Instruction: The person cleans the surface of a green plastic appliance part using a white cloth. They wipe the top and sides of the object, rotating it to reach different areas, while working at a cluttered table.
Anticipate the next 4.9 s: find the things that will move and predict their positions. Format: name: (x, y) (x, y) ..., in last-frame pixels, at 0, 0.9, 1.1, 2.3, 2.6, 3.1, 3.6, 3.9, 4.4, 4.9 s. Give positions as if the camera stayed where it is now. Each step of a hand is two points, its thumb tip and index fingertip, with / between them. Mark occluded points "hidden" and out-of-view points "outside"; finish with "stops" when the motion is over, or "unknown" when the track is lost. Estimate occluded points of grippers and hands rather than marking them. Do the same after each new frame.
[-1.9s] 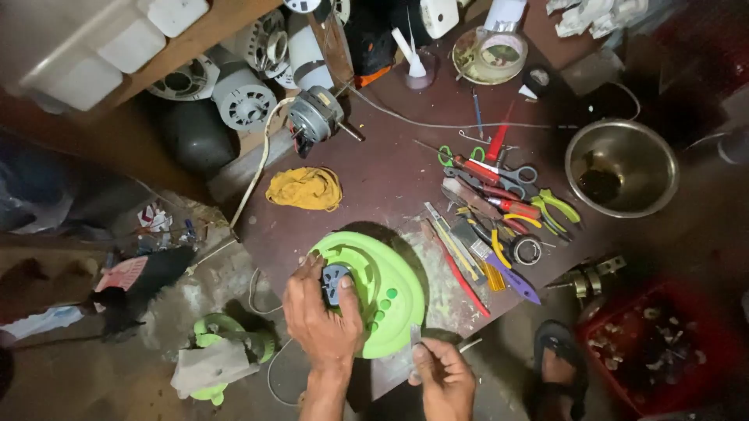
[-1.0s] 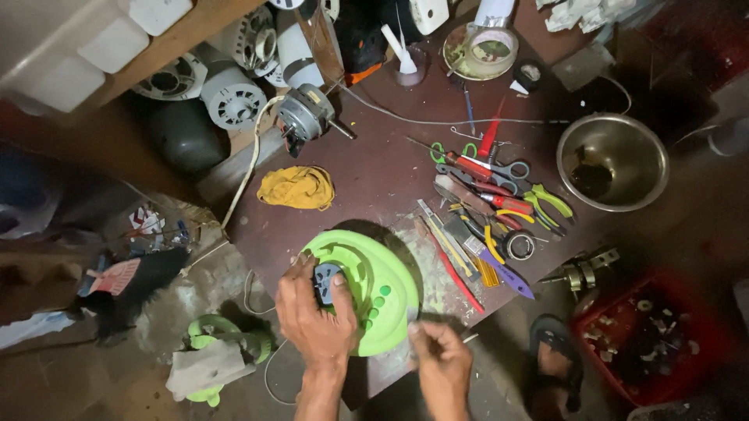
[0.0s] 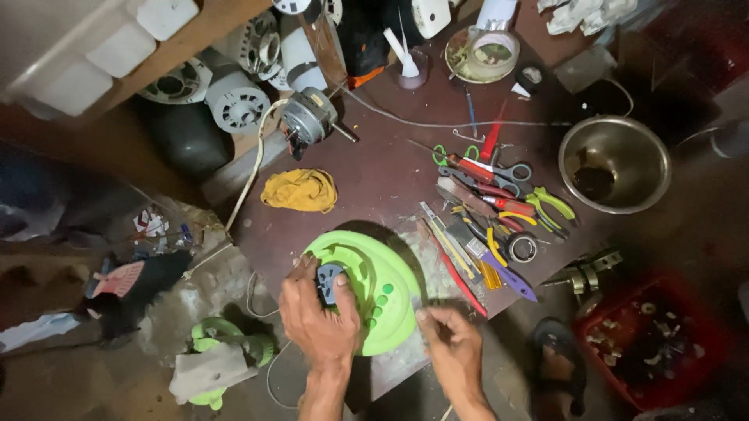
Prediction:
small metal cutter blade: (418, 308) (441, 300) (421, 323) (425, 303) (425, 300) (427, 298) (427, 292) (428, 286) (424, 274) (434, 261)
left hand: (337, 278)/(316, 262) (373, 289)/(313, 247) (378, 278)/(315, 253) (382, 268)/(311, 252) stops
right hand: (420, 316)/(420, 315) (436, 321)/(437, 310) (426, 332)/(425, 325) (425, 316)/(427, 297) (426, 313)/(425, 296) (428, 305)/(425, 291) (428, 301)/(424, 285) (430, 297)/(428, 282) (427, 284)/(424, 271) (439, 284)/(436, 267)

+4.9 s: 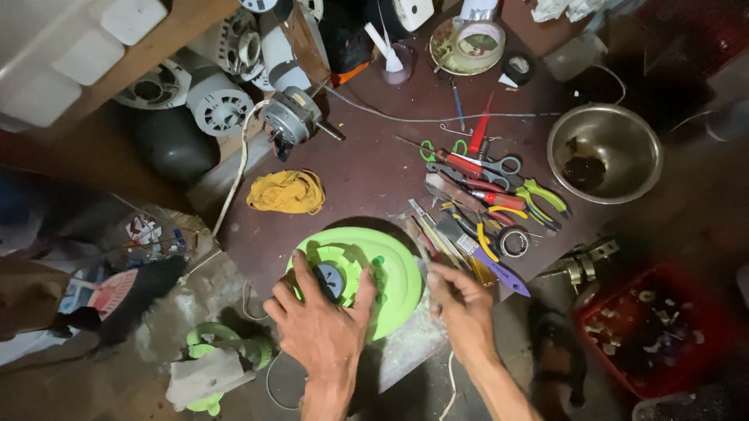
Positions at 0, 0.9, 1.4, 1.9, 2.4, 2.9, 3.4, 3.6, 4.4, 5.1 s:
small metal cutter blade: (425, 258) (416, 297) (415, 280) (413, 267) (416, 297) (409, 292) (410, 289) (411, 287) (410, 275) (414, 292)
right hand: (430, 282)/(427, 265) (416, 305)/(417, 293) (416, 290)/(415, 275) (415, 278)/(414, 264) (422, 308)/(418, 298) (413, 300)/(413, 289) (414, 298)/(414, 288) (414, 291)/(414, 282) (415, 284)/(413, 277) (419, 309)/(418, 294)

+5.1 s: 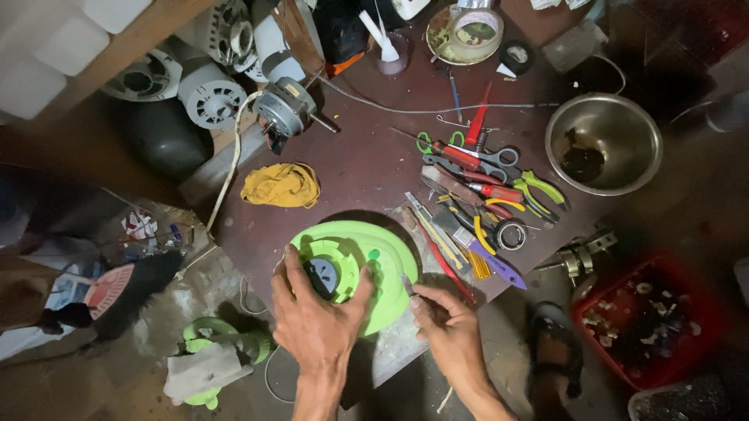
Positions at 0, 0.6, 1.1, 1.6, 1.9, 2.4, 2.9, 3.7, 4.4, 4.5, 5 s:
green plastic blender base: (351, 278) (334, 280) (335, 287) (348, 295) (341, 291) (355, 265) (366, 256) stops
small metal cutter blade: (408, 287) (384, 297) (404, 300) (388, 317) (374, 323) (377, 315) (374, 307) (375, 312) (377, 310) (372, 307) (363, 309)
left hand: (367, 268)/(291, 247) (319, 271)/(250, 252) (321, 288)/(266, 240) (349, 301)/(324, 241) (354, 301)/(290, 240) (359, 288)/(305, 217) (310, 299)/(293, 281) (307, 295)/(292, 279) stops
right hand: (413, 303)/(412, 288) (396, 325)/(390, 297) (424, 303)/(418, 295) (402, 317)/(395, 310) (396, 317)/(378, 319) (393, 318)/(386, 314) (390, 305)/(380, 309) (393, 306)/(378, 311) (398, 306)/(381, 311) (388, 308)/(379, 308) (384, 306)/(369, 309)

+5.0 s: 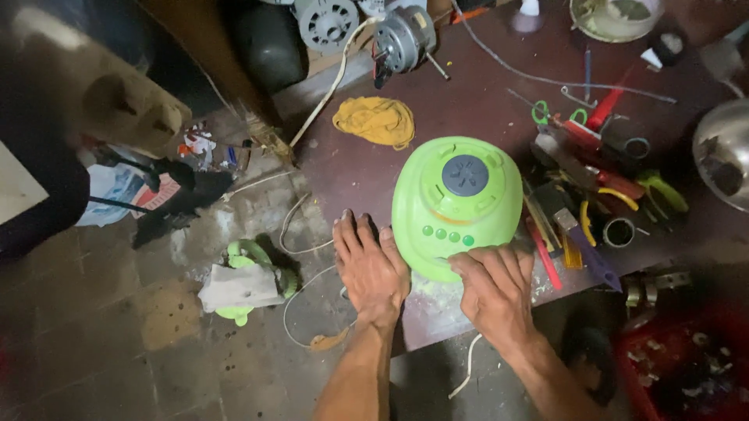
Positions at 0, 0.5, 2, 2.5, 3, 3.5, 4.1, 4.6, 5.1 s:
small metal cutter blade: (444, 260) (447, 259) (469, 268) (467, 268) (469, 269) (458, 269) (446, 267) (439, 266) (423, 254)
right hand: (468, 262)/(451, 261) (476, 261)/(455, 263) (485, 270)/(480, 273) (486, 267)/(482, 271) (484, 268)/(482, 273) (471, 269)/(472, 269) (458, 268)/(460, 271) (449, 268)/(453, 274) (434, 261)/(434, 266)

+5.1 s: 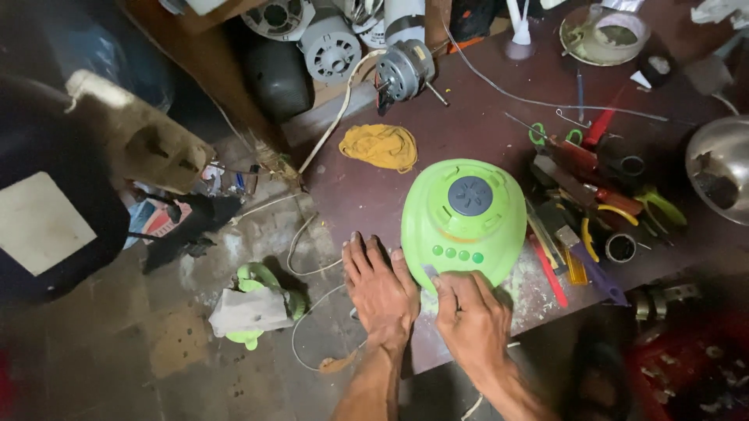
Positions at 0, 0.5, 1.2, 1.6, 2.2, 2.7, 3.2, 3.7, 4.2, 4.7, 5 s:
small metal cutter blade: (432, 274) (441, 300) (433, 303) (433, 300) (428, 297) (421, 290) (417, 285) (414, 287) (412, 279) (462, 304) (492, 345)
left hand: (394, 253)/(372, 238) (394, 251)/(371, 236) (395, 251)/(371, 236) (395, 251)/(372, 235) (395, 251)/(371, 235) (396, 252)/(374, 236) (400, 261)/(386, 239) (399, 258)/(383, 244) (402, 258)/(381, 246) (397, 251)/(382, 236) (444, 229)/(408, 179)
right hand: (443, 280)/(443, 285) (443, 314)/(449, 302) (440, 309)/(444, 305) (440, 308)/(442, 307) (433, 302)/(438, 303) (427, 294)/(427, 294) (419, 290)/(423, 289) (418, 293)/(421, 293) (416, 283)/(421, 284) (469, 315)/(468, 298) (501, 351)/(497, 340)

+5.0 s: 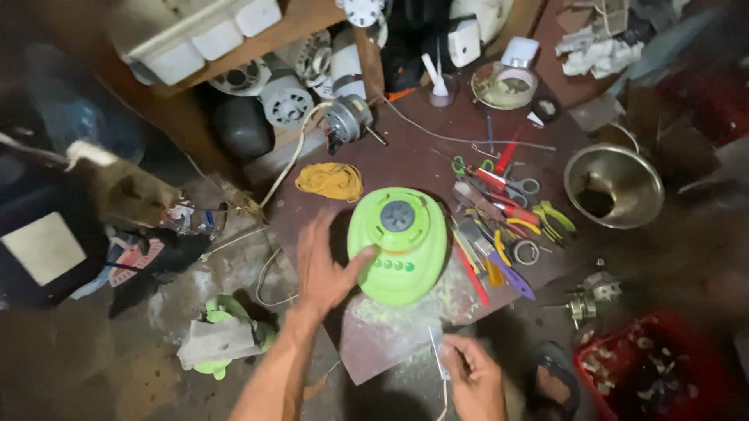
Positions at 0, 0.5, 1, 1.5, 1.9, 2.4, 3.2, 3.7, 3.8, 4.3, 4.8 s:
green plastic blender base: (397, 244) (398, 253) (384, 252) (387, 253) stops
small metal cutter blade: (438, 347) (446, 336) (450, 300) (450, 280) (452, 263) (447, 268) (426, 293) (442, 275) (450, 263) (439, 277) (437, 279)
left hand: (369, 253)/(338, 216) (401, 271)/(392, 198) (405, 245)/(314, 231) (403, 266)/(331, 245) (385, 306)/(334, 273) stops
right hand: (444, 351)/(442, 342) (451, 336)/(447, 329) (453, 308)/(447, 295) (458, 286)/(452, 276) (461, 267)/(457, 257) (455, 271)/(452, 266) (434, 298)/(431, 292) (450, 282)/(446, 274) (458, 267)/(455, 263) (445, 281)/(444, 276) (443, 284)/(441, 277)

